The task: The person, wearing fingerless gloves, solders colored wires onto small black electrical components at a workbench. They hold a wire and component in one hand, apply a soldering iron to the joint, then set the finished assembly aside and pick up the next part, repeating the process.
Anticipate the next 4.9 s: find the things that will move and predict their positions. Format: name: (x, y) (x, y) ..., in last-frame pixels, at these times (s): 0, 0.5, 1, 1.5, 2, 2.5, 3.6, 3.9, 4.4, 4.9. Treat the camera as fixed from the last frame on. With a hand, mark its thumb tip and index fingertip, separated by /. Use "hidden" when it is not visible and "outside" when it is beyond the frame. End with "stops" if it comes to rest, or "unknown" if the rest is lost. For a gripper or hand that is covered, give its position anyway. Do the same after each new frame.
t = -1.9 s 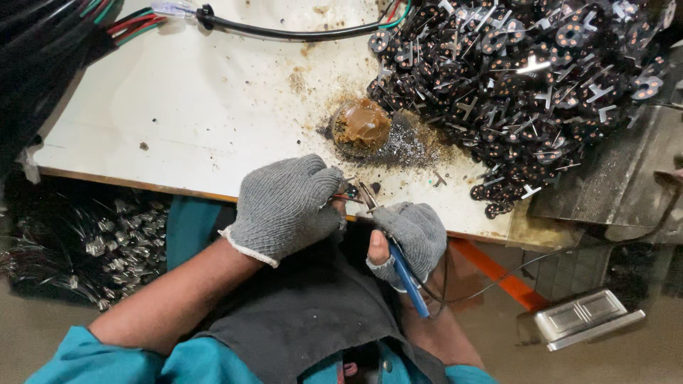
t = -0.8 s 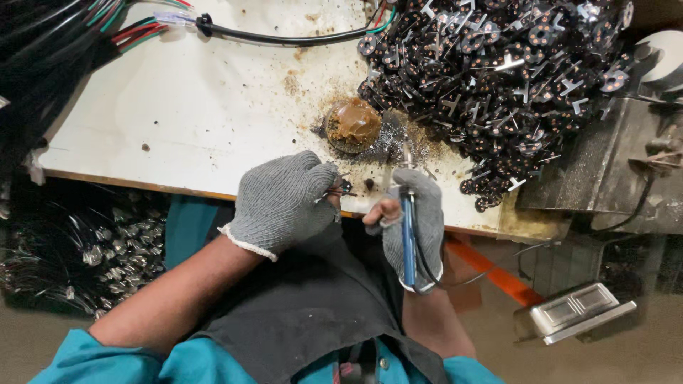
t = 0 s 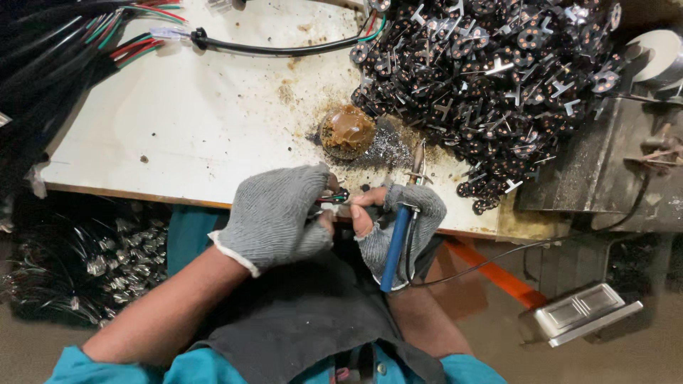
blue-handled soldering iron: (403, 217) (398, 225) (401, 232) (397, 226) (399, 226) (401, 228) (404, 221) (401, 220) (397, 218) (397, 224)
black cable with colored wires and round component: (335, 197) (335, 196) (337, 198) (335, 199) (342, 205) (335, 197) (295, 116) (297, 117) (300, 113) (307, 192)
left hand: (330, 214)/(329, 192) (331, 217)/(329, 209) (332, 218)/(323, 213) (327, 214)/(319, 205) (332, 215)/(328, 209) (336, 221)/(330, 211) (311, 139)/(298, 135) (313, 141)/(300, 137) (315, 137)/(301, 133) (310, 216)/(298, 208)
right hand: (350, 208)/(383, 200) (347, 227)/(382, 206) (351, 216)/(368, 217) (343, 225)/(375, 205) (350, 219)/(392, 205) (348, 220)/(367, 212) (369, 196)/(378, 193) (367, 195)/(371, 191) (366, 194)/(371, 188) (349, 204)/(370, 197)

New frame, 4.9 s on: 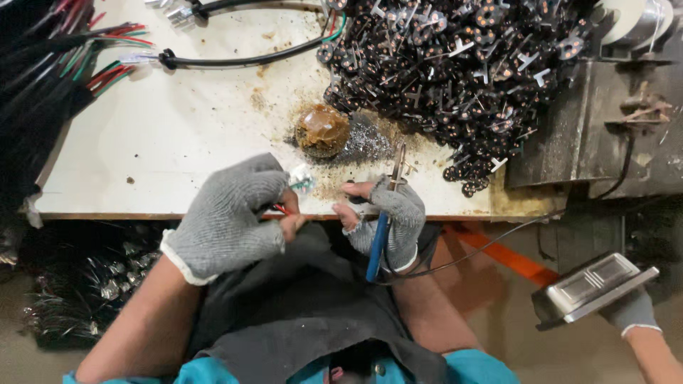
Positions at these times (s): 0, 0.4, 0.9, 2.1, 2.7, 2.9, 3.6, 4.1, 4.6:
blue-handled soldering iron: (384, 217) (393, 227) (359, 219) (369, 238) (371, 264) (371, 269) (375, 261) (372, 271) (375, 263)
black cable with colored wires and round component: (290, 194) (328, 221) (317, 200) (315, 200) (321, 202) stops
left hand: (296, 218)/(283, 211) (330, 255)/(321, 248) (308, 217)/(299, 208) (313, 207)/(303, 200) (315, 211)/(307, 201) (315, 215)/(309, 201) (318, 207)/(308, 199) (318, 215)/(308, 203) (319, 207)/(307, 199)
right hand: (335, 202)/(354, 193) (334, 221)/(347, 201) (327, 210)/(321, 188) (335, 244)/(342, 207) (351, 253)/(349, 235) (352, 257)/(351, 242) (354, 254)/(352, 234) (353, 262)/(353, 249) (347, 248)/(352, 232)

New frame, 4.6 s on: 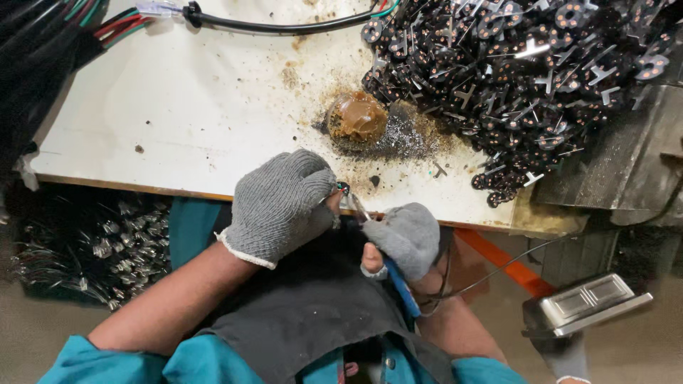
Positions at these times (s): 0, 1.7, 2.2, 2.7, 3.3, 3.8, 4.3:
blue-handled soldering iron: (387, 261) (397, 210) (389, 210) (386, 213) (389, 215) (389, 212) (392, 217)
black cable with colored wires and round component: (338, 189) hidden outside stops
right hand: (360, 242)/(367, 226) (358, 191)/(389, 181) (354, 190)/(354, 177) (353, 192)/(358, 180) (353, 194)/(359, 184) (354, 190)/(355, 179) (354, 196)/(358, 185)

